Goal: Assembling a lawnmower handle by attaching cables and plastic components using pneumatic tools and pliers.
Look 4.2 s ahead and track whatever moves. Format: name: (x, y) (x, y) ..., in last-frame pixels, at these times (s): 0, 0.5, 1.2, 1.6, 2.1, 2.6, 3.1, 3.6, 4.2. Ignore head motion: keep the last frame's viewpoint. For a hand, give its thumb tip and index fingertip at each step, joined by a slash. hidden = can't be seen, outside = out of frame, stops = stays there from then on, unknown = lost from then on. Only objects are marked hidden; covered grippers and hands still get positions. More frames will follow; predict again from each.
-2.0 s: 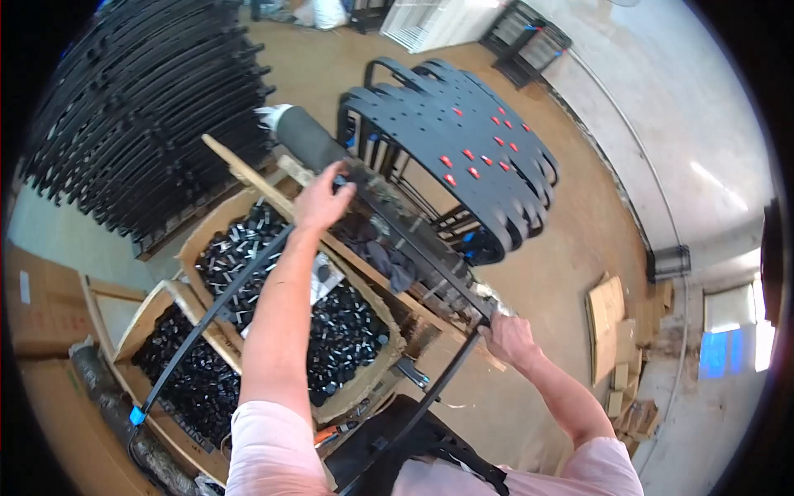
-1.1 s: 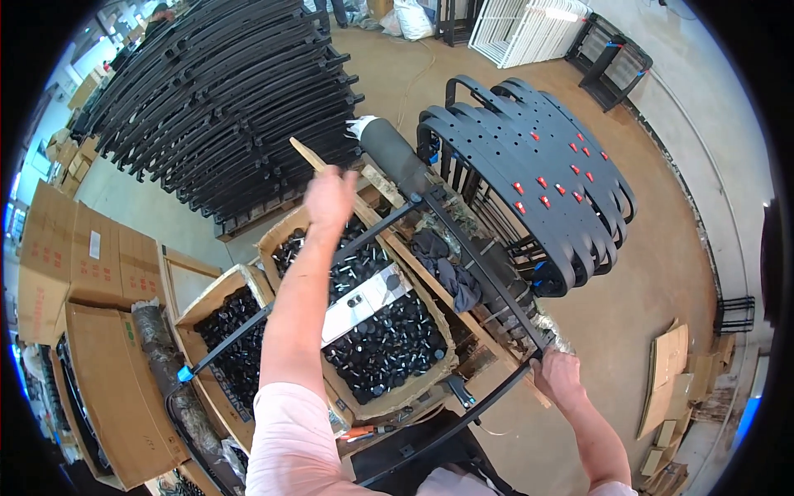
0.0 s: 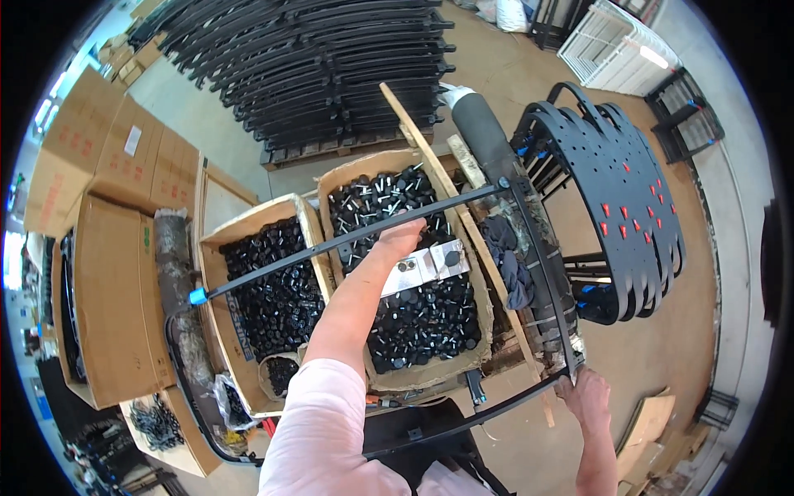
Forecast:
black tubular mower handle with blue clips: (347, 237) (336, 238) (336, 238) (336, 238) (325, 235) (307, 237) (306, 240) (302, 234) (300, 242)
black plastic knob bolt: hidden (383, 363) (365, 418) (355, 427) (372, 433) (388, 439) (404, 439) (408, 423) hidden
black plastic knob bolt: hidden hidden (403, 236) (334, 235) (328, 237) hidden hidden hidden hidden
left hand: (422, 238)/(422, 230) (385, 366)/(385, 357) (369, 427)/(366, 407) (359, 439)/(358, 418) unknown
right hand: (568, 378)/(581, 375) (424, 257)/(421, 248) (409, 251)/(401, 242) (341, 246)/(332, 228) (321, 240)/(332, 227) (320, 233)/(337, 222) (329, 217)/(330, 207) (328, 210)/(331, 199) (322, 219)/(333, 201)

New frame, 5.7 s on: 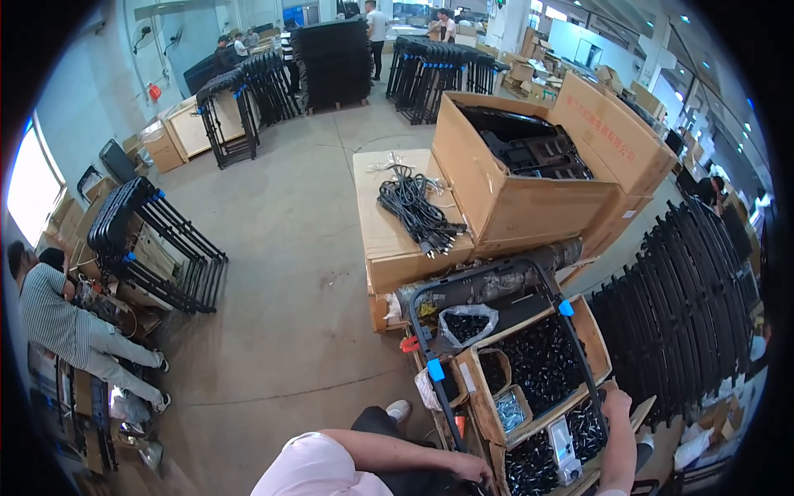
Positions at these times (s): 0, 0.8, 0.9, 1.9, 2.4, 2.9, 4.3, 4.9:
black power cable with stripped wire ends: hidden hidden hidden hidden hidden (401, 198) (479, 332) (469, 380)
left hand: (479, 487)/(485, 490) (472, 488)/(487, 488) (472, 488)/(486, 489) (475, 447)/(490, 439) (468, 382)/(476, 383) (410, 206)/(411, 206) (456, 333)/(459, 338) (448, 380)/(446, 381)
right hand: (605, 406)/(608, 403) (603, 403)/(608, 399) (604, 407)/(608, 404) (568, 412)/(573, 409) (483, 482)/(489, 490) outside outside outside

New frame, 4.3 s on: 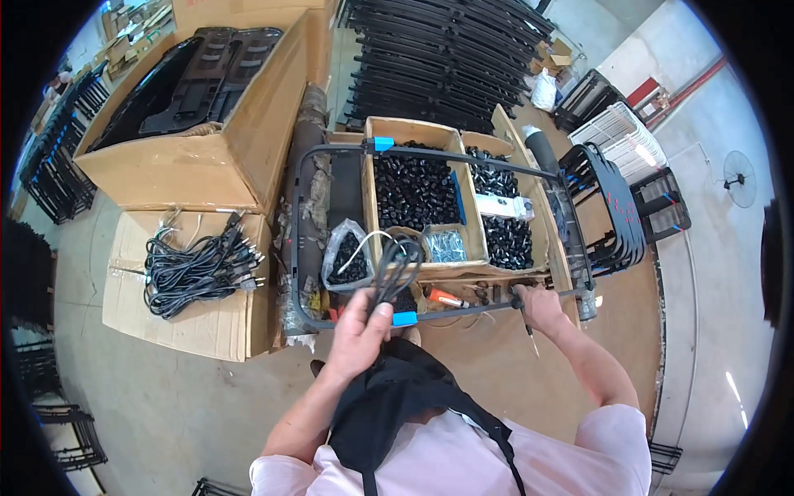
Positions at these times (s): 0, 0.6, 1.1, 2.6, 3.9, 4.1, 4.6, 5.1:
black power cable with stripped wire ends: (392, 275) (419, 291) (419, 291) (500, 306) (417, 386) (389, 386) (355, 372) (367, 362)
left hand: (387, 305)/(389, 301) (414, 315)/(410, 314) (412, 319)/(408, 316) (430, 317)/(426, 298) (401, 369)/(413, 372) (369, 359)/(382, 362) (337, 351)/(346, 347) (349, 335)/(357, 336)
right hand: (529, 304)/(528, 299) (526, 307)/(525, 302) (498, 302)/(512, 295) (507, 319)/(481, 312) (439, 392)/(428, 376) (409, 393)/(401, 385) (371, 379)/(371, 379) (377, 368)/(375, 371)

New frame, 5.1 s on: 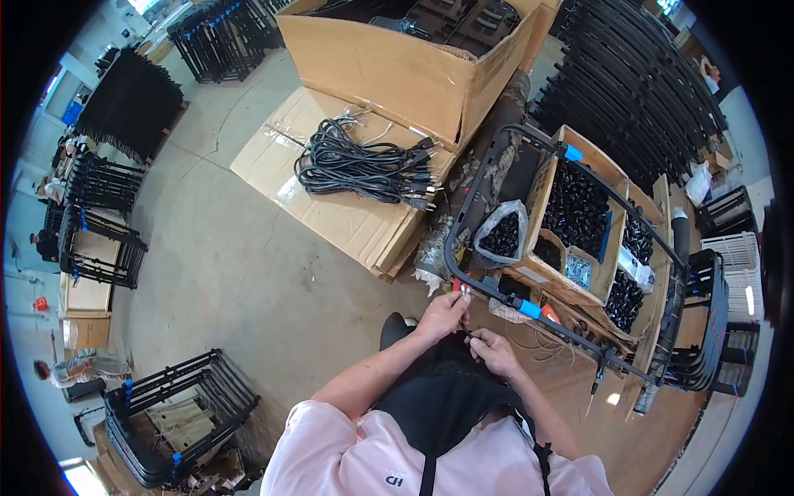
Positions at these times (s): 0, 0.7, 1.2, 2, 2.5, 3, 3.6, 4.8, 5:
black power cable with stripped wire ends: (466, 330) (467, 330) (459, 324) (477, 307) (477, 308) (473, 307) (477, 309) (447, 337) (450, 338)
left hand: (468, 298)/(471, 303) (467, 294)/(465, 298) (464, 290)/(465, 296) (476, 277)/(476, 287) (472, 281)/(469, 283) (475, 281)/(476, 287) (479, 284)/(479, 289) (452, 304)/(453, 308) (450, 304)/(450, 306)
right hand: (472, 340)/(467, 342) (475, 337)/(470, 340) (473, 332)/(469, 335) (481, 317)/(478, 319) (475, 312)/(472, 312) (463, 302)/(462, 297) (463, 303)/(461, 295) (451, 348)/(446, 353) (452, 349)/(446, 355)

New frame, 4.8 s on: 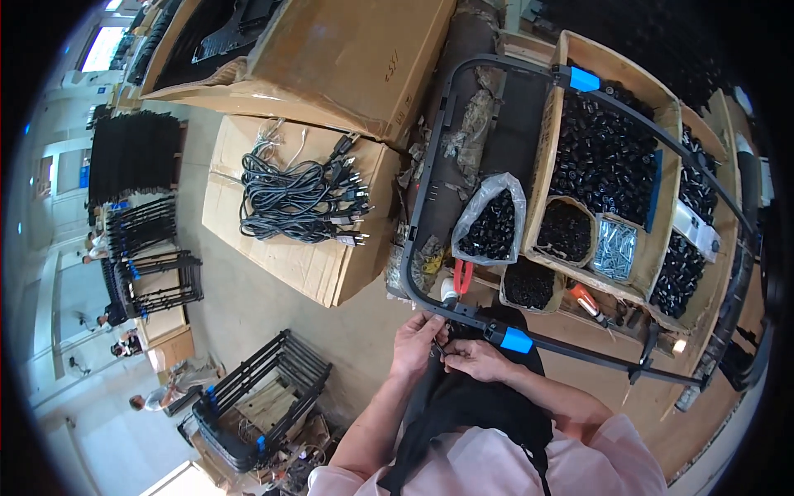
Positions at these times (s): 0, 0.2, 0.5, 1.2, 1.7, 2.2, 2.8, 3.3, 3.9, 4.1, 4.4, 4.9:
black power cable with stripped wire ends: (439, 351) (442, 353) (443, 342) (452, 315) (451, 277) (459, 282) hidden hidden hidden hidden hidden hidden
left hand: (439, 317)/(443, 321) (436, 319)/(439, 319) (423, 316)/(431, 312) (448, 325)/(456, 325) (445, 311)/(453, 313) (452, 320)/(461, 319) (459, 294)/(459, 287) (457, 304)/(453, 296) (460, 299)/(458, 295) (457, 302)/(461, 293) (443, 300)/(451, 306) (465, 282)/(479, 279)
right hand: (447, 360)/(445, 361) (448, 361)/(444, 363) (449, 351)/(444, 353) (475, 307)/(481, 295) (469, 246)/(477, 238) (480, 245)/(478, 239) (485, 218)/(484, 221) (474, 220)/(473, 232) (456, 245)/(465, 233) (450, 261)/(481, 265) (477, 208)/(484, 230) (517, 151)/(526, 175)

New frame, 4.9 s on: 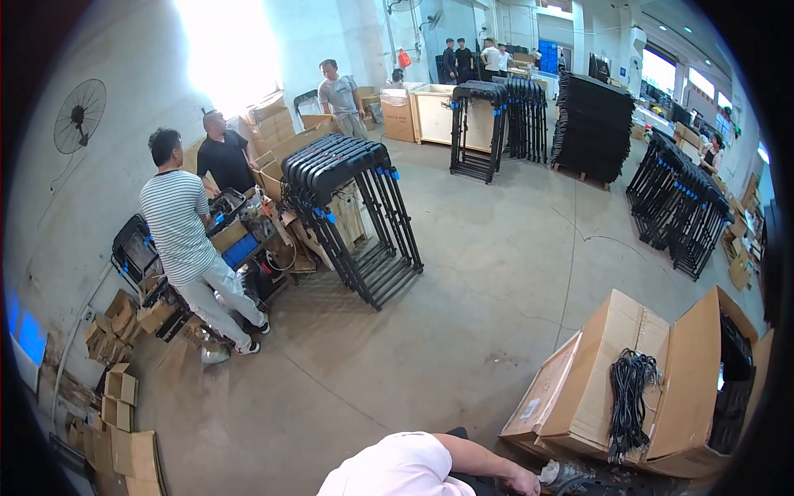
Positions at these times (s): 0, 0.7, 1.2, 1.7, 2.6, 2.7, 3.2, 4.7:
right hand: outside outside outside (589, 492)/(583, 495) outside outside outside outside

